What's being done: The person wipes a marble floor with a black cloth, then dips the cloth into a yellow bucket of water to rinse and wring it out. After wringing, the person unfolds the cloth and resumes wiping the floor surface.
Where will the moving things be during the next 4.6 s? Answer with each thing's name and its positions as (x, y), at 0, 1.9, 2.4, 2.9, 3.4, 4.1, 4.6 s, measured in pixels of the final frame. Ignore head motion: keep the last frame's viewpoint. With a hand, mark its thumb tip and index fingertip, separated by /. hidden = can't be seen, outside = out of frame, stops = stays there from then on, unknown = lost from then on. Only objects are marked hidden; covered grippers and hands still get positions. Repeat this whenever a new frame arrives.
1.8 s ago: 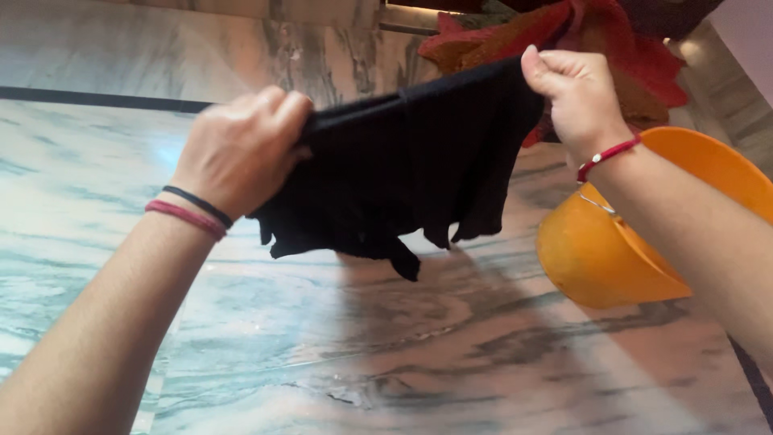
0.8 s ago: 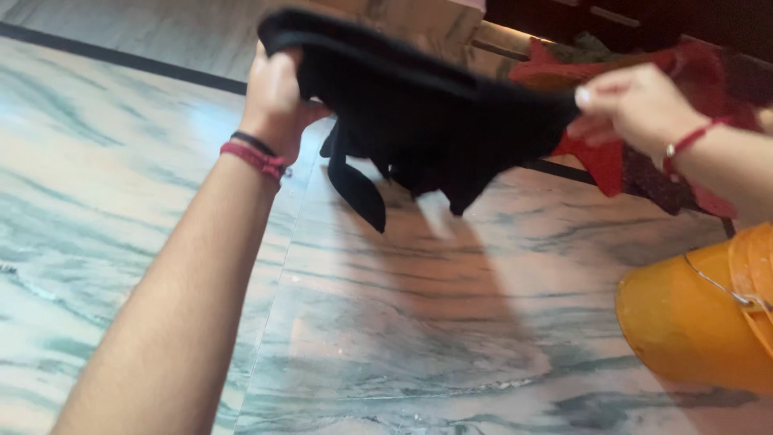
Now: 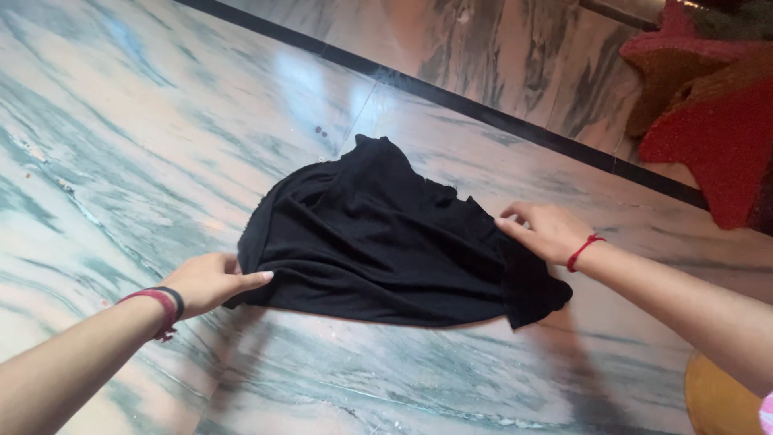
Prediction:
black cloth: (386, 248) outside (389, 214) (391, 227) (409, 242) (402, 237) (402, 240)
left hand: (259, 280)/(233, 283) outside (210, 294)/(216, 261) (261, 293)/(237, 273) (388, 138)/(373, 110) (395, 106)/(387, 99) (420, 151)/(421, 143)
right hand: (502, 228)/(506, 220) outside (550, 293)/(553, 294) (525, 276)/(529, 280) (498, 131)/(512, 120) (558, 122)/(570, 113) (574, 148)/(572, 151)

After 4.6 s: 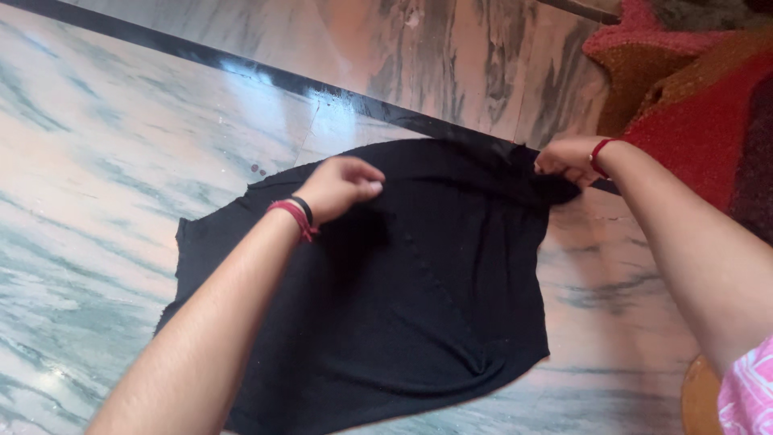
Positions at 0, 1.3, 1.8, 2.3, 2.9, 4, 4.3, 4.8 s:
black cloth: (368, 284) (344, 327) (356, 300) (364, 292) (380, 277) (381, 271) (383, 265) (405, 260)
left hand: (376, 187)/(377, 177) (419, 219)/(408, 207) (225, 311)/(206, 289) (218, 264)/(204, 262) (215, 244)/(216, 245) (200, 219)/(185, 209) (217, 238)/(203, 211) (188, 203)/(184, 200)
right hand: (543, 163)/(542, 164) (435, 229)/(426, 209) (488, 180)/(485, 160) (517, 153)/(515, 137) (553, 101)/(549, 91) (558, 99)/(564, 84) (592, 75)/(603, 56) (650, 21)/(662, 7)

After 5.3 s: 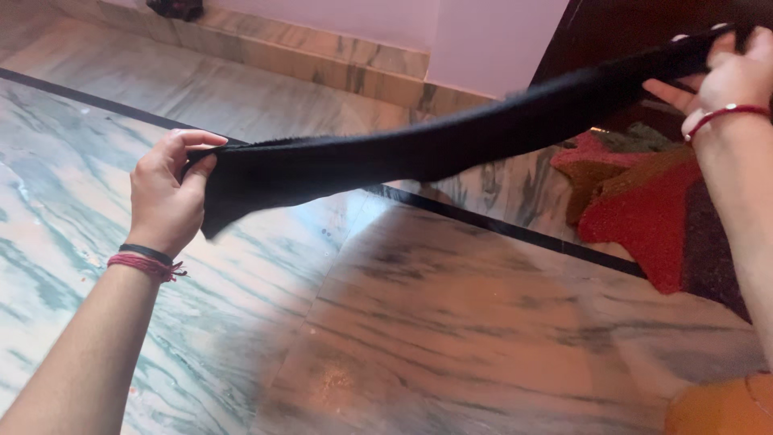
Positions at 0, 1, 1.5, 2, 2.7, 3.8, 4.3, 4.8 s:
black cloth: (423, 145) (386, 300) (387, 327) (452, 333) (452, 261) (494, 156) (458, 168) (354, 137)
left hand: (212, 158)/(217, 145) (230, 281)/(243, 269) (259, 293)/(243, 290) (443, 313)/(448, 286) (388, 254)/(385, 235) (403, 208)/(389, 187) (402, 208)/(384, 185) (399, 206)/(381, 181)
right hand: (735, 35)/(748, 22) (517, 201)/(511, 198) (494, 327)/(484, 325) (506, 280)/(501, 266) (437, 268)/(424, 235) (478, 152)/(481, 132) (428, 176)/(438, 149) (333, 142)/(327, 118)

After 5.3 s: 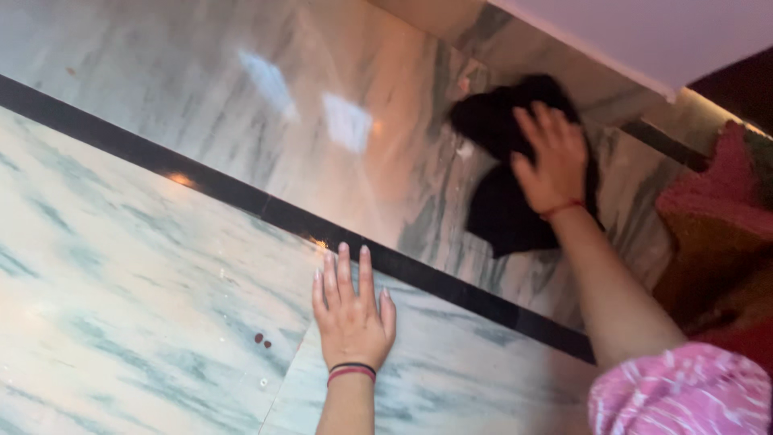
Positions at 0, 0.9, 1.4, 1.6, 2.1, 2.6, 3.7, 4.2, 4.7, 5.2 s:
black cloth: (527, 167) (423, 206) (423, 142) (420, 138) (340, 199) (131, 65) (379, 74) outside (15, 44) (264, 12)
left hand: (383, 293)/(361, 249) (381, 293)/(360, 247) (374, 285)/(354, 241) (247, 203)/(214, 171) (102, 147)/(19, 123) (95, 145)/(26, 121) (92, 145)/(40, 118) (96, 144)/(44, 117) (100, 155)/(27, 129) (96, 137)/(31, 121)
right hand: (512, 158)/(520, 110) (384, 210)/(399, 158) (392, 142)/(394, 92) (393, 145)/(396, 94) (300, 218)/(318, 165) (92, 106)/(60, 35) (365, 77)/(367, 27) outside (30, 105)/outside (248, 31)/outside

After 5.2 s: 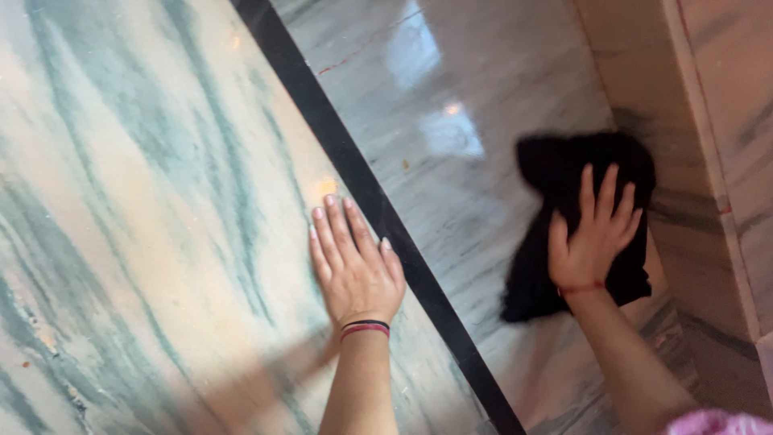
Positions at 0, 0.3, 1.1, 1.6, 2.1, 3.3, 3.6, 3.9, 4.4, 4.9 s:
black cloth: (582, 224) (494, 106) (473, 86) (471, 75) outside (368, 59) (511, 47) outside outside (412, 64)
left hand: (384, 242)/(346, 202) (386, 243)/(346, 202) (151, 29)/outside (149, 24)/outside (153, 33)/outside (149, 24)/outside (148, 22)/outside (148, 23)/outside (150, 27)/outside (145, 21)/outside
right hand: (550, 216)/(584, 168) (449, 97)/(491, 38) (430, 76)/(467, 11) (431, 71)/(472, 10) outside (353, 90)/(347, 4) (496, 45)/outside outside outside (391, 97)/(389, 20)

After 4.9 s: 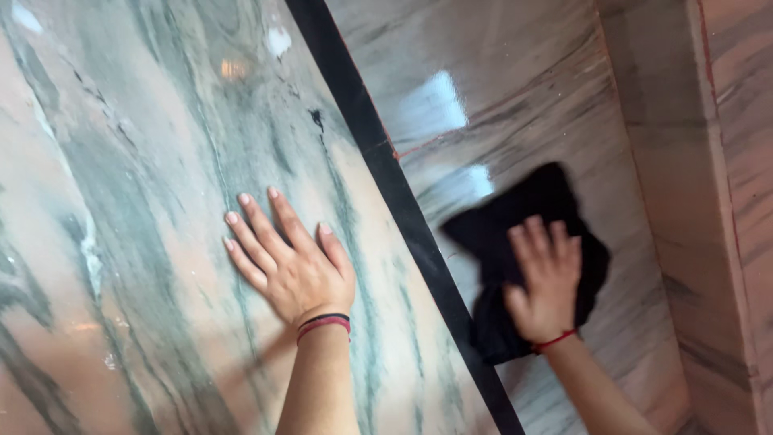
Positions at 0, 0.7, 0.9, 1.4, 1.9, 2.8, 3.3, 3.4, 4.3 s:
black cloth: (529, 263) (491, 48) (464, 26) (460, 19) (461, 16) outside (501, 2) (453, 6) outside
left hand: (322, 226)/(272, 190) (327, 228)/(276, 192) (327, 229)/(277, 194) (324, 218)/(275, 188) outside outside outside outside outside
right hand: (504, 280)/(512, 225) (447, 20)/outside (414, 0)/outside (405, 2)/outside (409, 9)/outside outside (458, 3)/outside (401, 5)/outside outside

